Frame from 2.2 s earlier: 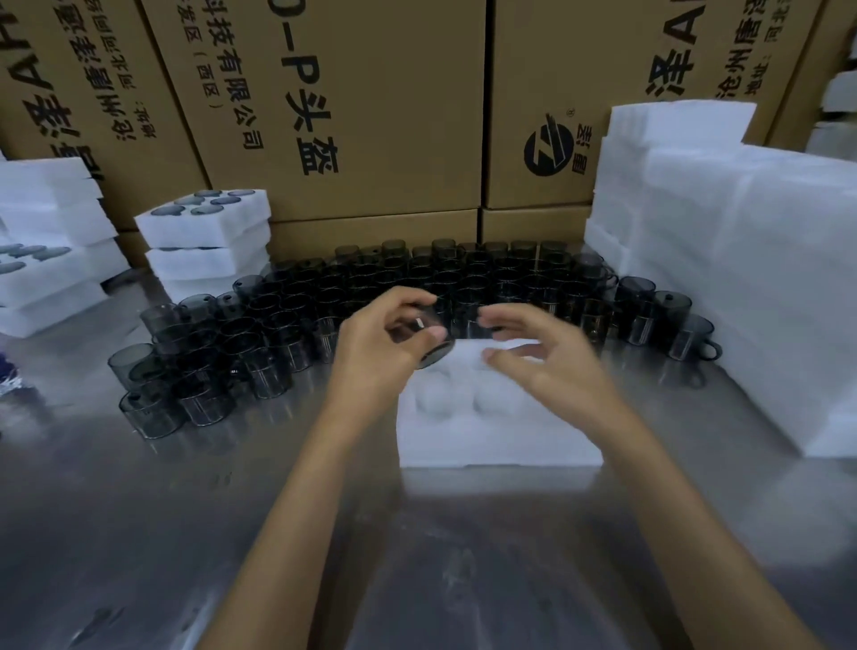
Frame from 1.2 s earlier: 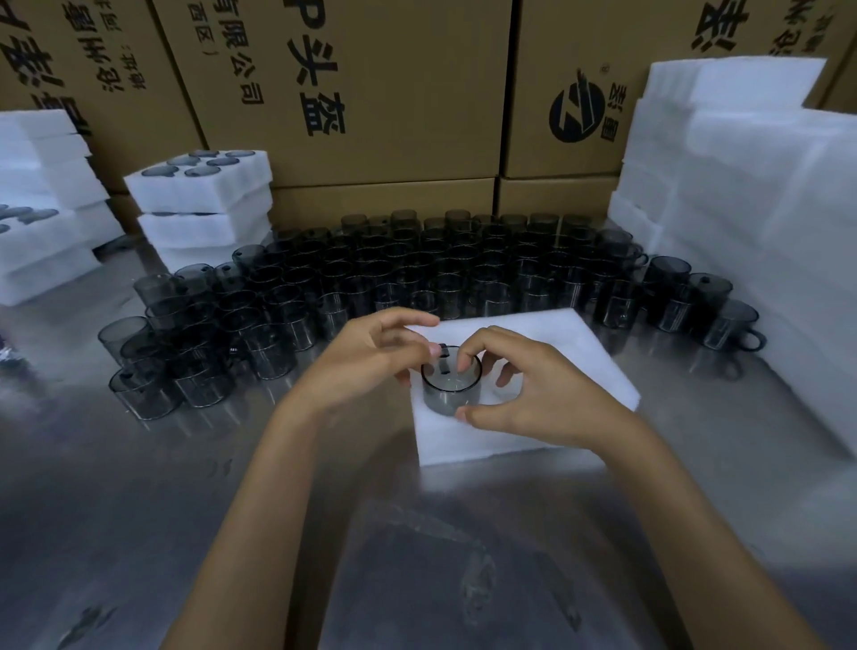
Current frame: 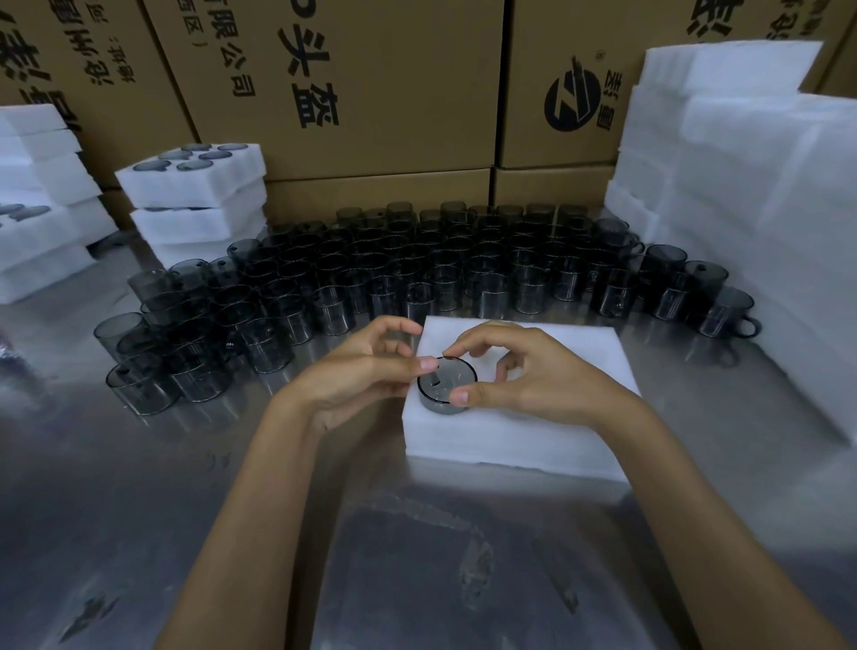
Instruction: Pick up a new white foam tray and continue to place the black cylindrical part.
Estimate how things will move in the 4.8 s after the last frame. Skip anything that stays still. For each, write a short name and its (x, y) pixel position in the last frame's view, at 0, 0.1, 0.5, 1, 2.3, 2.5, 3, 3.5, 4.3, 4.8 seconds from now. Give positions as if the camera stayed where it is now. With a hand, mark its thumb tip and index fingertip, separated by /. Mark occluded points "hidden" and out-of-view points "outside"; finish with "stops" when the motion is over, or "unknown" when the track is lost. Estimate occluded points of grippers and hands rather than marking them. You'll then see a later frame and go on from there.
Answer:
white foam tray: (516, 397) (514, 397) (516, 396) (499, 389) (499, 389) (499, 389) (503, 389) (493, 379) (484, 377) (484, 377)
smoky black glass mug: (266, 347) (266, 347) (266, 347) (264, 337) (503, 358) (506, 365) (505, 383) (492, 374) stops
smoky black glass mug: (201, 373) (201, 373) (201, 373) (201, 373) (201, 373) (201, 373) (201, 373) (201, 373) (273, 327) (476, 309)
left hand: (434, 370)/(428, 334) (434, 372)/(424, 341) (435, 381)/(428, 351) (291, 335)/(273, 327) (505, 401)/(491, 317) (508, 406)/(490, 324) (488, 373)/(466, 319) (474, 366)/(462, 307) (279, 330)/(278, 298) (493, 318)/(487, 264)
right hand: (447, 399)/(445, 363) (451, 404)/(443, 364) (456, 413)/(437, 364) (447, 342)/(445, 332) (505, 376)/(491, 340) (511, 384)/(493, 353) (507, 365)/(507, 325) (498, 361)/(503, 320) (545, 309)/(531, 306) (488, 311)/(484, 284)

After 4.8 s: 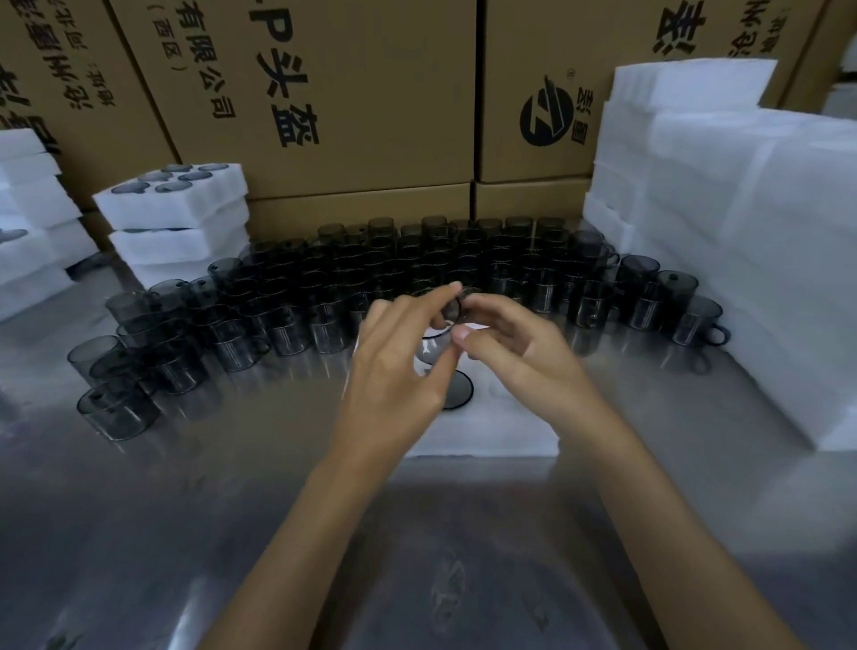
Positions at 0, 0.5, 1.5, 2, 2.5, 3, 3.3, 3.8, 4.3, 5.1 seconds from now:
smoky black glass mug: (439, 328) (501, 366) (513, 374) (516, 374) (512, 383) (511, 388) (512, 387) (507, 392) stops
smoky black glass mug: (118, 410) (118, 410) (118, 410) (118, 410) (118, 410) (118, 410) (118, 410) (118, 410) (116, 412) (319, 326)
left hand: (460, 335)/(452, 283) (527, 403)/(515, 315) (538, 400)/(497, 332) (517, 383)/(494, 337) (481, 402)/(496, 386) (480, 408)/(496, 400) (481, 414)/(496, 398) (384, 384)/(408, 366) (181, 390)/(120, 371) (349, 341)/(292, 312)
right hand: (456, 329)/(452, 302) (502, 342)/(489, 335) (513, 349)/(509, 348) (566, 310)/(545, 296) (551, 404)/(520, 385) (543, 409)/(514, 391) (543, 415)/(515, 395) (542, 423)/(516, 394) (468, 400)/(451, 373) (451, 353)/(444, 307)

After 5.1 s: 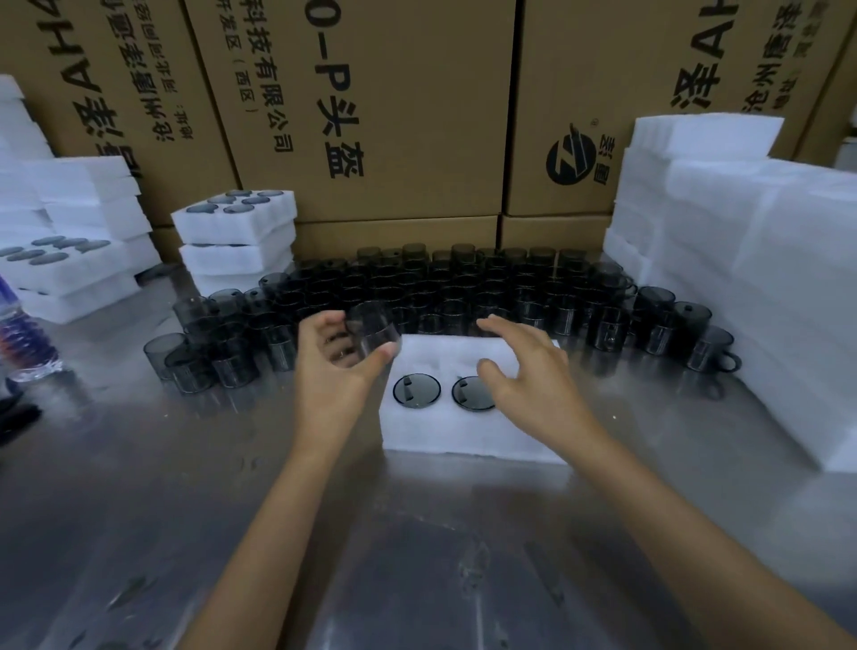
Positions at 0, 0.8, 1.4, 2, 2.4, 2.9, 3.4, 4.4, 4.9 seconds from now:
smoky black glass mug: (371, 328) (412, 325) (421, 342) (419, 338) (422, 348) stops
smoky black glass mug: (191, 370) (191, 370) (191, 370) (191, 370) (191, 370) (191, 370) (189, 371) (461, 309) (470, 342)
left hand: (395, 343)/(348, 315) (394, 292)/(415, 305) (412, 318)/(422, 310) (411, 328)/(417, 309) (402, 353)/(422, 333) (375, 335)/(391, 316) (221, 384)/(196, 369) (445, 317)/(449, 289) (472, 343)/(468, 309)
right hand: (483, 359)/(478, 319) (424, 337)/(439, 319) (433, 346)/(447, 335) (466, 343)/(438, 317) (454, 362)/(432, 341) (451, 349)/(436, 333) (448, 351)/(449, 328) (511, 295)/(492, 292) (495, 352)/(492, 349)

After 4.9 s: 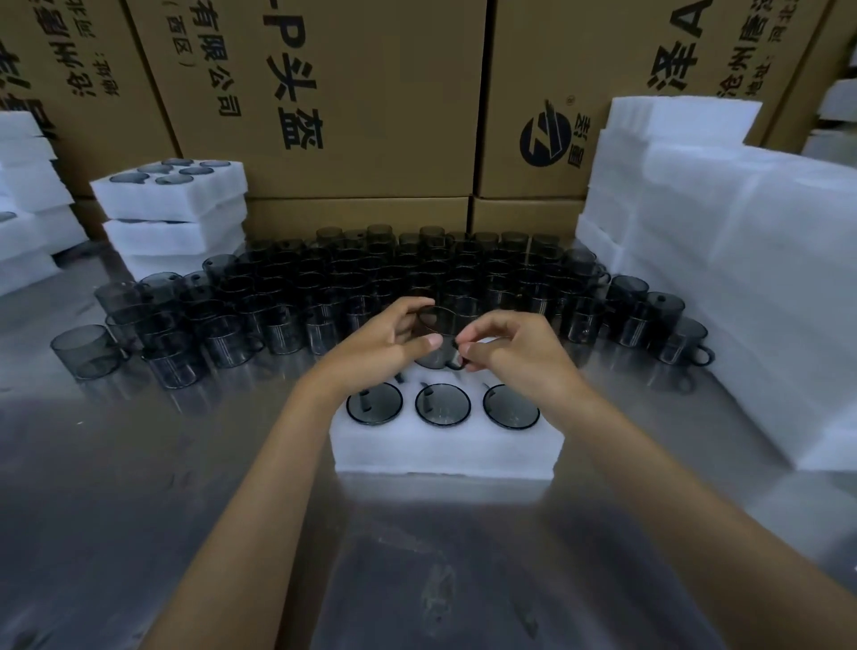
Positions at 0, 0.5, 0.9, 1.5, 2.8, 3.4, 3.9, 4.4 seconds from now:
smoky black glass mug: (437, 338) (448, 345) (445, 349) stops
smoky black glass mug: (174, 360) (174, 360) (174, 360) (174, 360) (174, 352) (263, 286) (492, 307) (506, 344)
left hand: (439, 338)/(435, 300) (443, 352)/(447, 305) (436, 354)/(437, 309) (438, 344)/(435, 314) (199, 371)/(158, 338) (292, 291)/(243, 268) (460, 297)/(477, 282) (499, 318)/(500, 303)
right hand: (464, 348)/(461, 345) (466, 365)/(462, 361) (494, 361)/(454, 327) (465, 356)/(452, 337) (456, 369)/(446, 351) (480, 323)/(466, 307) (532, 308)/(528, 306) (512, 374)/(527, 373)

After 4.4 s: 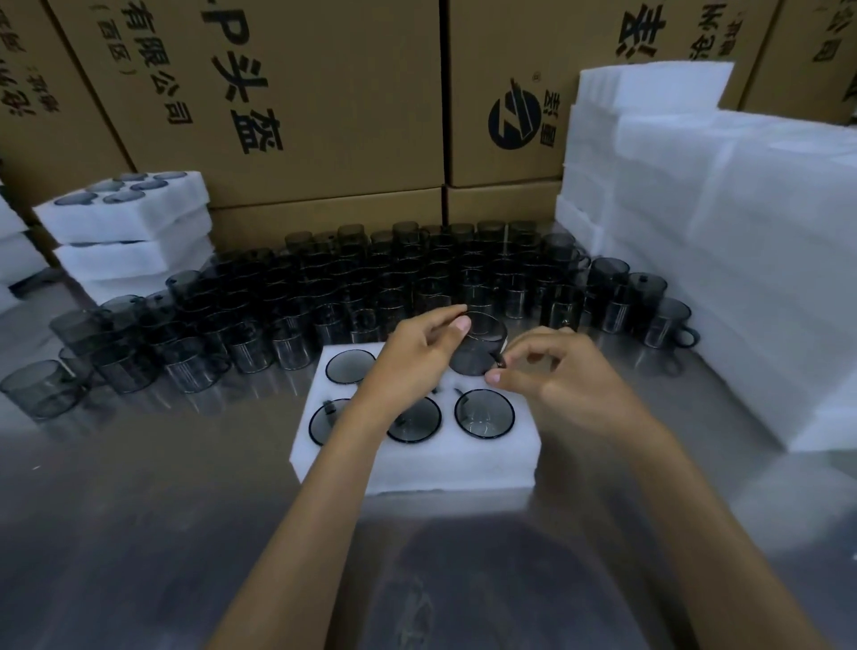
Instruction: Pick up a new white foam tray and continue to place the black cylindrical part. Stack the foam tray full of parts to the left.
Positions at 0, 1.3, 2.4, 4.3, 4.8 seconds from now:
white foam tray: (416, 417) (416, 417) (419, 415) (113, 173) (116, 171)
left hand: (466, 319)/(469, 302) (465, 343)/(457, 315) (434, 357)/(390, 328) unknown
right hand: (484, 378)/(500, 375) (514, 329)/(488, 321) (490, 355)/(480, 352) (115, 152)/(156, 179) unknown

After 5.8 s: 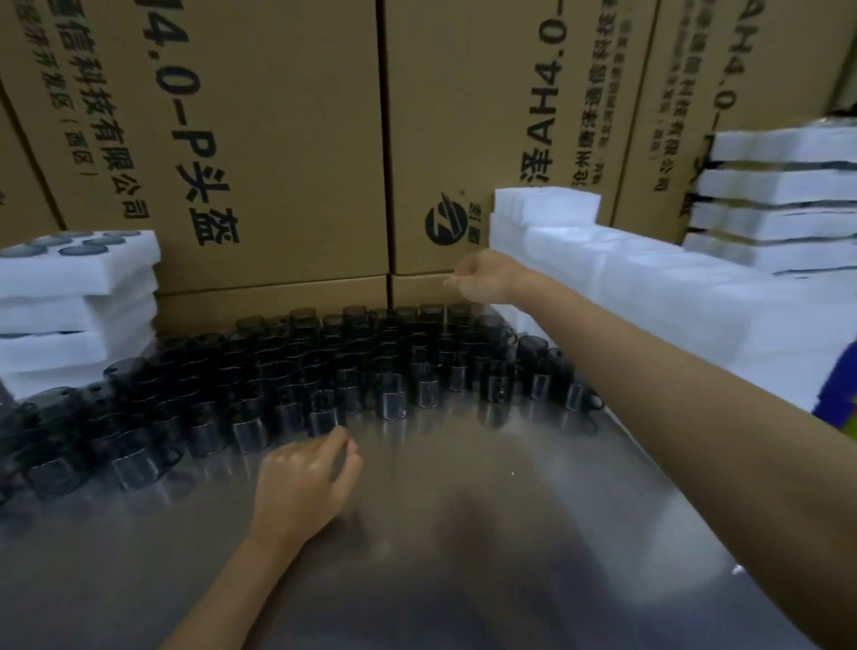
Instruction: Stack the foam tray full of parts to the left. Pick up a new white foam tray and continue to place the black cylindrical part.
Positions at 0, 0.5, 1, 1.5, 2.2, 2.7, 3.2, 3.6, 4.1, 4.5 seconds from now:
white foam tray: (750, 302) (773, 301) (661, 263) (440, 485) (428, 506) (414, 486) (405, 468) (400, 479) stops
smoky black glass mug: (323, 411) (323, 411) (323, 411) (323, 411) (323, 411) (323, 411) (327, 402) (325, 407) (370, 425) (374, 422)
left hand: (347, 438)/(340, 460) (445, 454)/(435, 473) (427, 453)/(425, 477) (296, 431)/(315, 427) (336, 448)/(343, 448) (321, 460)/(332, 448) (323, 455)/(334, 455) (321, 461)/(330, 456) (315, 433)/(309, 402) (329, 433)/(333, 421)
right hand: (443, 279)/(455, 295) (623, 296)/(640, 274) (533, 271)/(534, 233) (389, 514)/(356, 472) (468, 437)/(460, 426) (447, 411)/(429, 415) (323, 402)/(319, 410) (316, 412)/(323, 412) (373, 439)/(364, 443) (384, 428)/(367, 410)

